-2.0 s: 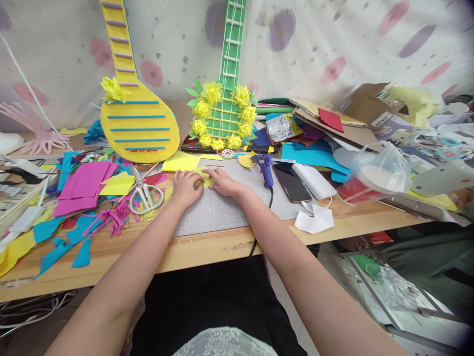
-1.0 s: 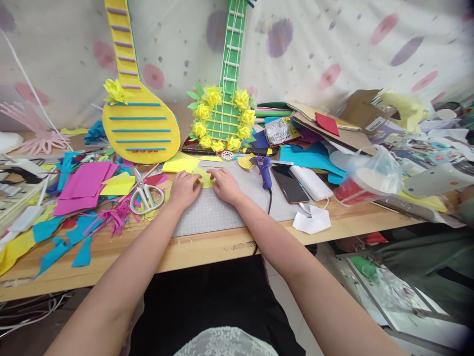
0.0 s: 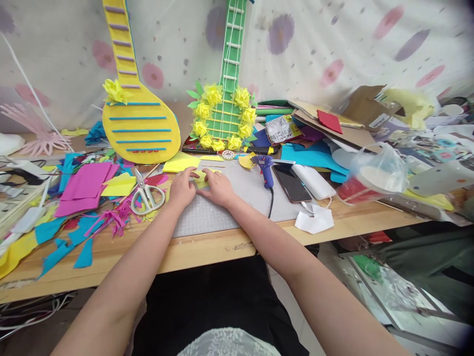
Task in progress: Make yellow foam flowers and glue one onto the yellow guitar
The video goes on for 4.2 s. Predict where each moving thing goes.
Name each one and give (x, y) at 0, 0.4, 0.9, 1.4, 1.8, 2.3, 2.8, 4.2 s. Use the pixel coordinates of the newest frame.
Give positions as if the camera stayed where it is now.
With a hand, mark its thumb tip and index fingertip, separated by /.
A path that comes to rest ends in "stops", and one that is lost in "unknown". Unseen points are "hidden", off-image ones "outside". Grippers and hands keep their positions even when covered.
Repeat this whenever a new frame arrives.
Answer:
left hand: (189, 184)/(197, 169) (192, 186)/(201, 172) (193, 186)/(201, 171) (198, 185)/(202, 172) (201, 185)/(205, 172) (201, 184)/(206, 176) (197, 184)/(202, 171) (200, 186)/(209, 188)
right hand: (197, 190)/(202, 172) (205, 186)/(205, 178) (212, 180)/(206, 178) (212, 180)/(205, 176) (216, 180)/(207, 175) (217, 181)/(204, 171) (214, 183)/(207, 174) (212, 180)/(210, 175)

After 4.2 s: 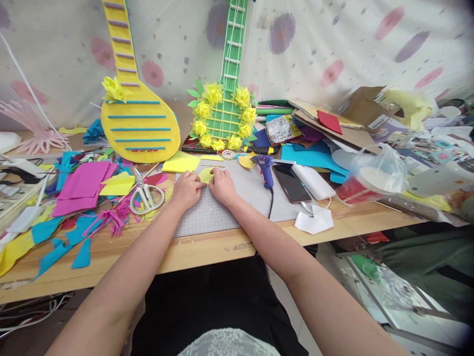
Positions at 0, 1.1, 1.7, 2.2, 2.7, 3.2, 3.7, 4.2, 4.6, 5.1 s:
left hand: (199, 186)/(208, 188) (198, 187)/(209, 187) (195, 185)/(202, 189) (198, 181)/(202, 182) (207, 190)/(213, 192) (208, 184)/(207, 170) (209, 184)/(209, 171) (211, 184)/(210, 183) stops

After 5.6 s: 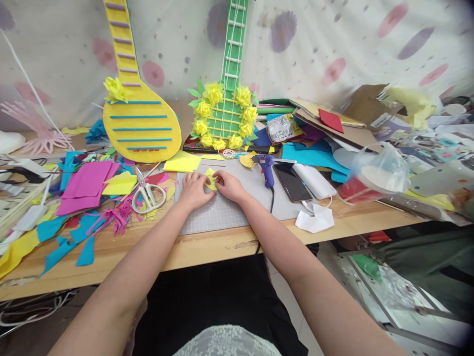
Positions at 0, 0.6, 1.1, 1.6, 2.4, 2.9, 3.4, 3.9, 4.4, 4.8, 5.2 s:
left hand: (213, 189)/(210, 184) (210, 187)/(211, 185) (211, 184)/(210, 184) (214, 187)/(210, 184) (214, 187)/(210, 183) (214, 187)/(210, 183) (214, 183)/(210, 183) (210, 182)/(210, 182) (197, 184)/(206, 181) (203, 181)/(205, 181) (210, 184)/(210, 185)

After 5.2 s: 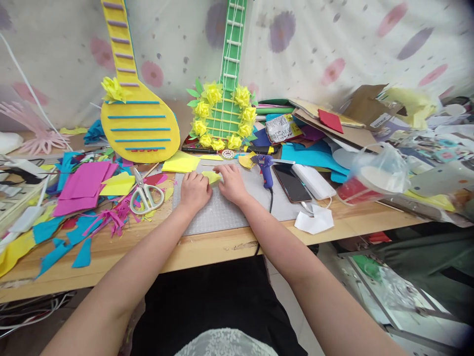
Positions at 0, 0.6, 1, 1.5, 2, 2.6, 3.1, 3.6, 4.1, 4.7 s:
left hand: (209, 185)/(208, 186) (203, 183)/(202, 185) (202, 180)/(202, 175) (200, 180)/(201, 175) (201, 181)/(204, 182) (209, 181)/(204, 182) (198, 182)/(204, 181) (214, 174)/(216, 167) (204, 167)/(208, 165) (203, 184)/(204, 174)
right hand: (223, 182)/(213, 172) (217, 182)/(215, 174) (216, 180)/(216, 173) (218, 180)/(217, 172) (218, 180)/(216, 176) (214, 180)/(215, 177) (222, 180)/(217, 176) (224, 178)/(221, 173) (229, 174)/(227, 167) (218, 178)/(211, 173)

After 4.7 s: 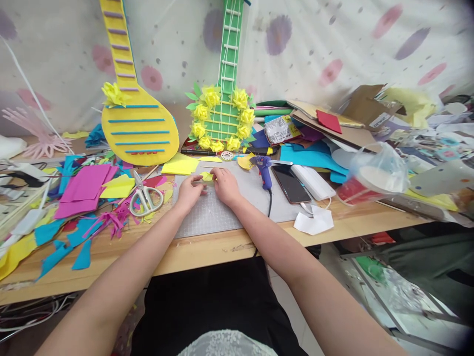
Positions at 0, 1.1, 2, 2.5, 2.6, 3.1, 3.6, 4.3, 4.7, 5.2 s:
left hand: (202, 185)/(203, 175) (205, 180)/(201, 170) (205, 181)/(206, 180) (211, 182)/(210, 182) (211, 181)/(210, 182) (200, 184)/(209, 183) (209, 177)/(206, 177) (203, 184)/(210, 182) (207, 182)/(208, 181) (209, 185)/(208, 186)
right hand: (217, 179)/(210, 174) (219, 180)/(220, 173) (218, 179)/(218, 177) (215, 181)/(219, 175) (218, 180)/(220, 174) (223, 180)/(222, 174) (221, 180)/(219, 178) (216, 181)/(216, 181) (214, 182)/(215, 179) (213, 176)/(217, 171)

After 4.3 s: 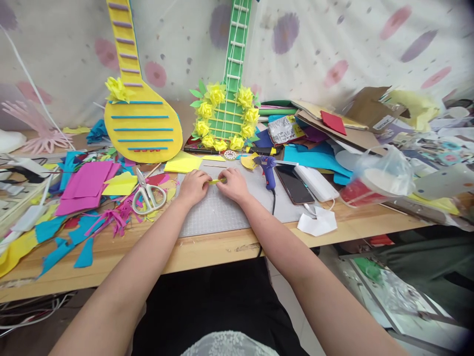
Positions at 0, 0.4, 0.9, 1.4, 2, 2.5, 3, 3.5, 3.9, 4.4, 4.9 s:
left hand: (206, 184)/(213, 182) (210, 182)/(211, 180) (213, 184)/(211, 186) (213, 186)/(213, 187) (217, 182)/(215, 182) (221, 182)/(216, 184) (218, 183)/(217, 184) (220, 179)/(217, 181) (216, 177)/(214, 182) (212, 179)/(204, 187) (197, 170)/(194, 183)
right hand: (220, 180)/(219, 180) (218, 182)/(218, 178) (217, 175)/(220, 170) (215, 176)/(222, 169) (221, 168)/(229, 164) (215, 174)/(221, 164) (222, 165)/(224, 163) (215, 174)/(223, 166) (217, 171)/(227, 165) (218, 169)/(229, 165) (225, 167)/(235, 164)

